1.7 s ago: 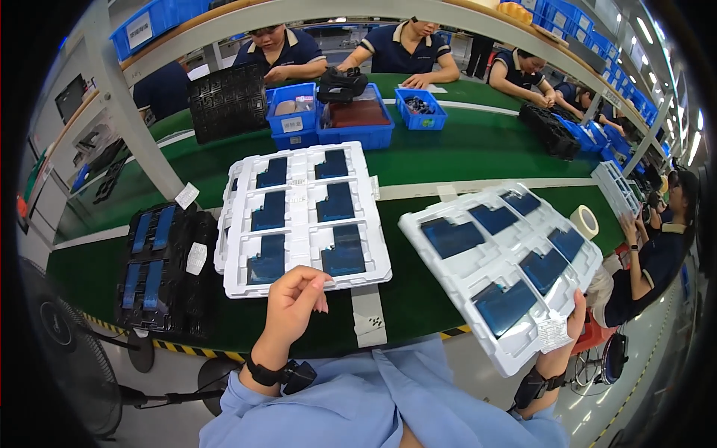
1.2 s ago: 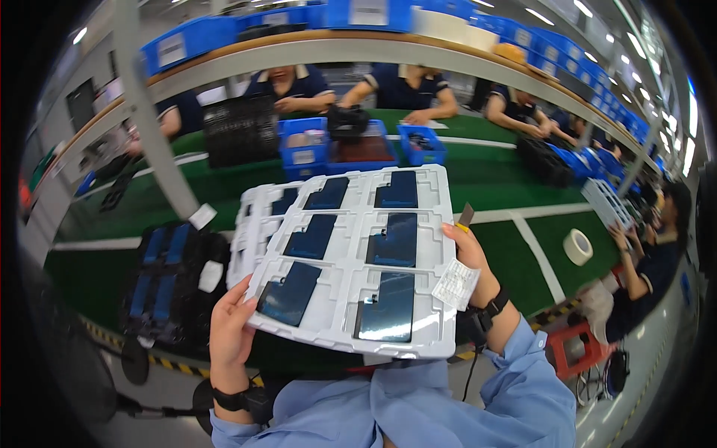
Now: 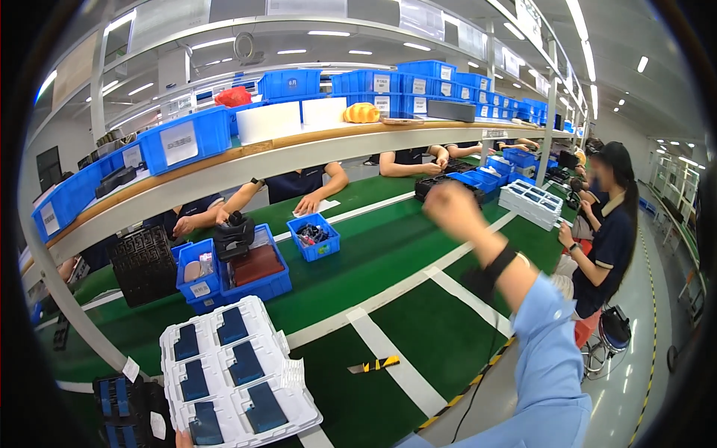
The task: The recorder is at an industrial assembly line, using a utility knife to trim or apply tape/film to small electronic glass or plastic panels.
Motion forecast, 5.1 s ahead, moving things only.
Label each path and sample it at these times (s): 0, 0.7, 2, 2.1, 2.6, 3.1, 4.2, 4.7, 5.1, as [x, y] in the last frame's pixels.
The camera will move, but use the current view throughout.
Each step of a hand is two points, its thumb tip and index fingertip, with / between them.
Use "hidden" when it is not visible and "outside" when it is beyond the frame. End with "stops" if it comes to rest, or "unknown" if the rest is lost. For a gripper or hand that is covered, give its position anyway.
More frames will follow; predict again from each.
white plastic tray of panels with paper label: [224, 370] [224, 376] [229, 375] [228, 374] [228, 376] [227, 376] [239, 360] [230, 368] [229, 371]
yellow and black utility knife: [376, 364] [376, 364] [376, 364] [376, 364] [376, 364] [370, 365] [330, 402] [334, 404] [343, 392]
dark gray rectangular box: [450, 111] [461, 109] [356, 206] [355, 208] [355, 200] hidden hidden hidden [370, 183]
dark blue L-shaped panel: [205, 423] [201, 428] [218, 433] [217, 433] [217, 437] [219, 431] [218, 411] [208, 420] [206, 417]
left hand: [186, 433]/[188, 426] [178, 438]/[187, 430] outside/[190, 438] outside/[190, 437] outside/[190, 439] outside/[193, 435] [195, 433]/[198, 420] [187, 437]/[192, 425] [186, 438]/[188, 425]
right hand: [430, 205]/[433, 196] [463, 112]/[484, 99] [360, 197]/[371, 203] [360, 199]/[371, 205] [361, 199]/[373, 198] [394, 348]/[385, 335] [322, 397]/[327, 379] [321, 406]/[323, 387] [323, 404]/[347, 406]

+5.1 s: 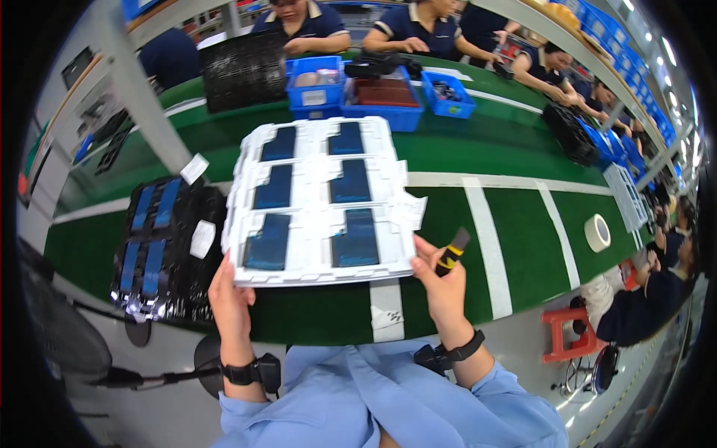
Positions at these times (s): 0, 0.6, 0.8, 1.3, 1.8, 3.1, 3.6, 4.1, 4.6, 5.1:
yellow and black utility knife: [451, 254] [470, 226] [453, 227] [451, 228] [454, 225] [459, 230] [474, 230] [449, 230] [452, 255] [465, 258]
left hand: [226, 266]/[233, 250] [218, 270]/[230, 254] [220, 273]/[230, 256] [222, 272]/[230, 256] [221, 273]/[227, 255] [223, 254]/[230, 237] [199, 278]/[203, 256] [259, 266]/[236, 250] [270, 257]/[236, 253] [249, 238]/[246, 245]
right hand: [413, 261]/[435, 272] [448, 231]/[439, 240] [435, 236]/[431, 246] [436, 238]/[433, 242] [437, 236]/[431, 245] [440, 236]/[437, 239] [457, 233]/[452, 235] [440, 235]/[438, 239] [439, 258]/[436, 262] [453, 259]/[448, 259]

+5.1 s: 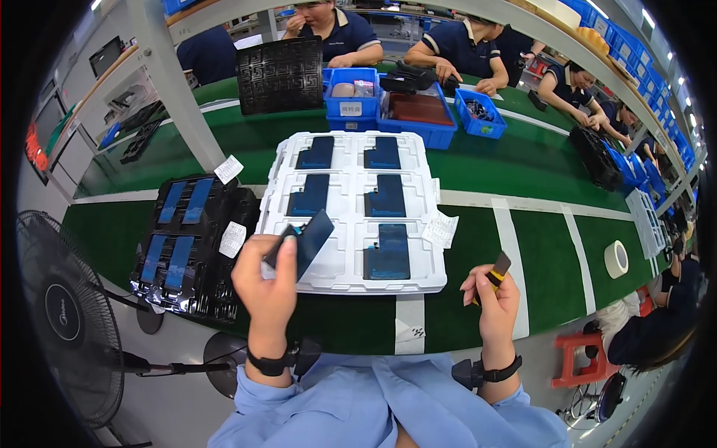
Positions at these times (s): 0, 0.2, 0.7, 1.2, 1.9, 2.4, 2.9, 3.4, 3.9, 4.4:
yellow and black utility knife: [495, 276] [493, 268] [451, 251] [446, 255] [442, 274] [416, 311] [416, 325] stops
dark blue L-shaped panel: [303, 244] [349, 285] [376, 269] [370, 275] [370, 298] [372, 325] [378, 337] [380, 337] stops
left hand: [287, 241]/[284, 247] [330, 262]/[319, 276] [371, 253]/[380, 247] [364, 255]/[375, 246] [368, 279]/[375, 279] [382, 311]/[386, 314] [397, 328]/[397, 335] [395, 333]/[398, 335] stops
right hand: [481, 275]/[475, 275] [460, 275]/[469, 274] [409, 260]/[433, 264] [404, 263]/[427, 266] [419, 281]/[425, 284] [418, 319]/[422, 305] [404, 342]/[429, 325] stops

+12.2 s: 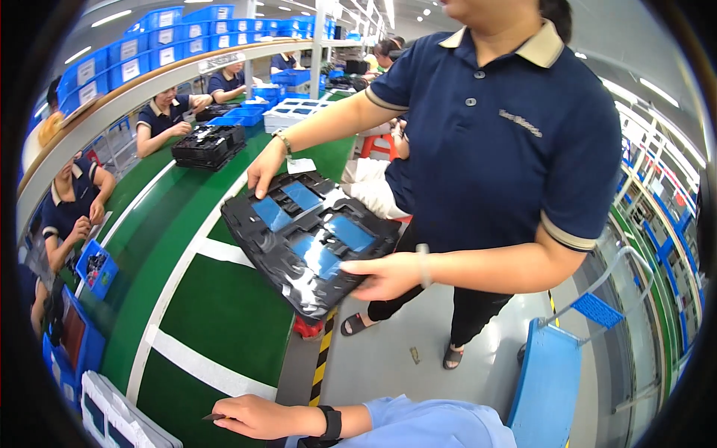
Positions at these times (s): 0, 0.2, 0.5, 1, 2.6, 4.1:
yellow and black utility knife: [215, 418] [219, 423] [188, 425] outside hidden hidden
right hand: [221, 424]/[220, 418] [222, 431]/[224, 427] [198, 438]/[201, 432] outside outside outside

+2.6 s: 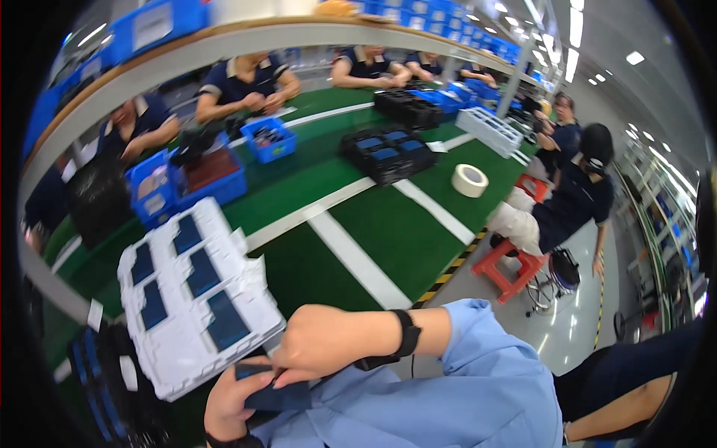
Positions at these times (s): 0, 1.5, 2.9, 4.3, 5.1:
yellow and black utility knife: hidden hidden [271, 377] [288, 386] hidden
dark blue L-shaped panel: [272, 390] hidden [252, 405] [269, 404] [211, 407]
left hand: [268, 377]/[276, 369] [233, 373]/[242, 360] [254, 390]/[268, 391] [268, 389]/[282, 385] [182, 398]/[198, 394]
right hand: [287, 384]/[298, 362] [264, 383]/[267, 357] [273, 396]/[284, 366] [286, 391]/[303, 364] [302, 354]/[329, 348]

